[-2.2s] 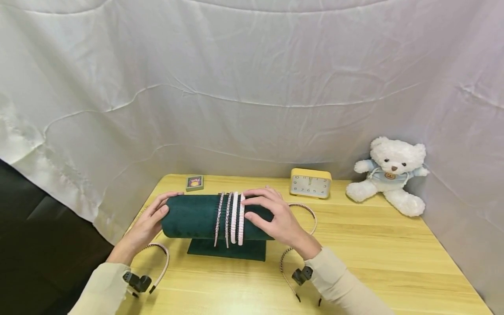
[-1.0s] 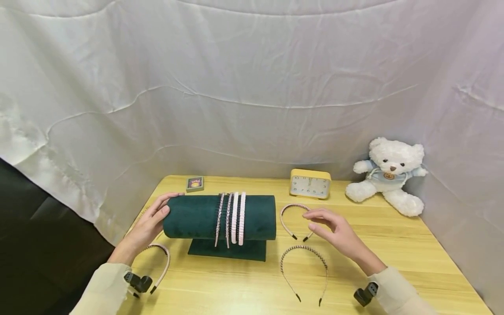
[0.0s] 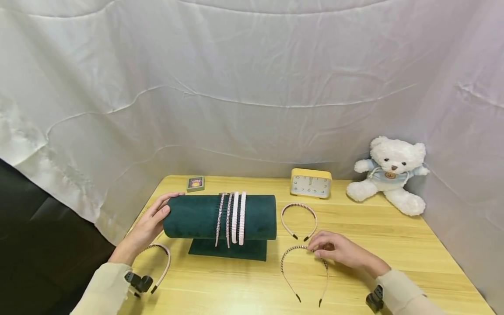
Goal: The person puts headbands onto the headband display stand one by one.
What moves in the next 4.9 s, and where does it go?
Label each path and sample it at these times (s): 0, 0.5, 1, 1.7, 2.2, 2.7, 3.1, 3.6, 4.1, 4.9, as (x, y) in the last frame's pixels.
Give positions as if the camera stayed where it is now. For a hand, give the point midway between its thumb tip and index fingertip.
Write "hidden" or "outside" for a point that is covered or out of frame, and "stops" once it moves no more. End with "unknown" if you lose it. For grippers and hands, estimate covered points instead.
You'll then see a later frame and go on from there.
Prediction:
thin pink-and-black toothed headband: (304, 270) (302, 269) (302, 267) (302, 265) (309, 258) (307, 258) (313, 260) (318, 259) (324, 258) (323, 254)
right hand: (312, 250) (310, 250) (308, 251) (307, 250) (313, 242) (316, 241) (321, 241) (327, 240) (335, 240) (337, 243)

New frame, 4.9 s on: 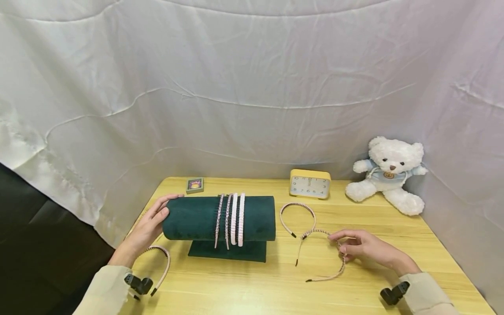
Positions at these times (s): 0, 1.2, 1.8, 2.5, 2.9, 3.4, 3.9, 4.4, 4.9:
thin pink-and-black toothed headband: (322, 255) (315, 249) (309, 235) (292, 219) (281, 218) (275, 217) (272, 219) (270, 219) (265, 220)
right hand: (336, 243) (331, 239) (320, 229) (298, 215) (285, 213) (273, 214) (273, 215) (273, 212) (268, 212)

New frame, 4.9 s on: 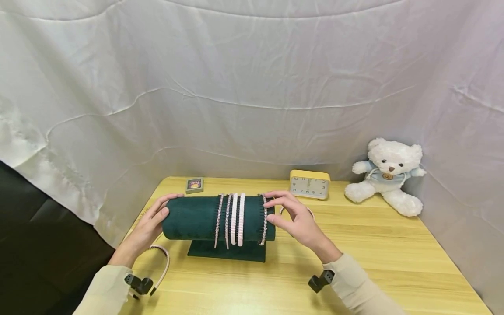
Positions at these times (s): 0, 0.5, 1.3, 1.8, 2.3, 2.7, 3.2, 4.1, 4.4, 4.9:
thin pink-and-black toothed headband: (265, 220) (255, 220) (251, 220) stops
wide pale pink toothed headband: (297, 220) (297, 220) (297, 220) (297, 220) (297, 220) (297, 220) (298, 220) (302, 226) (305, 229) (306, 230)
right hand: (268, 212) (258, 213) (255, 211) (276, 203) (295, 201) (307, 203) (311, 211) (316, 222) (320, 225) (317, 221)

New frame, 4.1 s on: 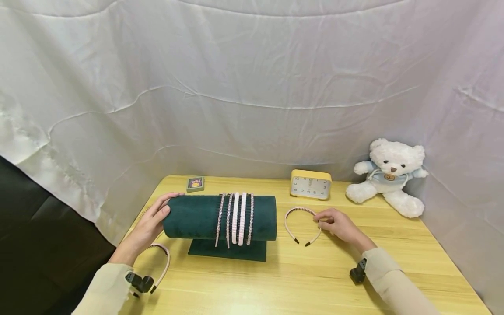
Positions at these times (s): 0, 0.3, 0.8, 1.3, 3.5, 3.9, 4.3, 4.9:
wide pale pink toothed headband: (303, 226) (307, 229) stops

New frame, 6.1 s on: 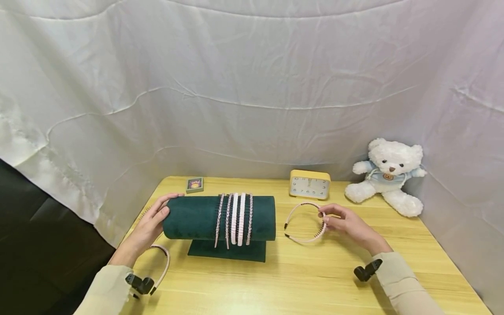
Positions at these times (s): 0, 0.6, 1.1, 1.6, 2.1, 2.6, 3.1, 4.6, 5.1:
wide pale pink toothed headband: (306, 223) (306, 217) (299, 213) (284, 215) (277, 217) (274, 218) (273, 219) (269, 218) (267, 219)
right hand: (322, 216) (315, 208) (306, 206) (289, 209) (277, 210) (275, 211) (274, 210) (272, 216) (272, 210)

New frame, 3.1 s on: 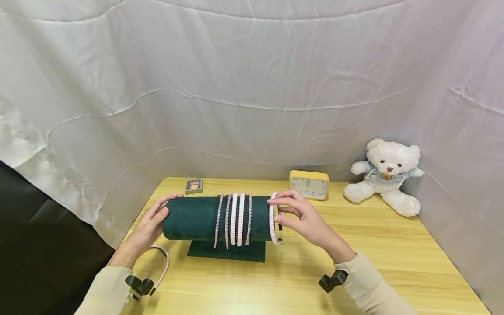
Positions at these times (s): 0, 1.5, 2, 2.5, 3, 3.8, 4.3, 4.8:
wide pale pink toothed headband: (272, 219) (268, 219) (266, 219) (264, 219) (258, 219) stops
right hand: (273, 210) (271, 216) (271, 210) (267, 208) (260, 207) (258, 207) (268, 206) (268, 209)

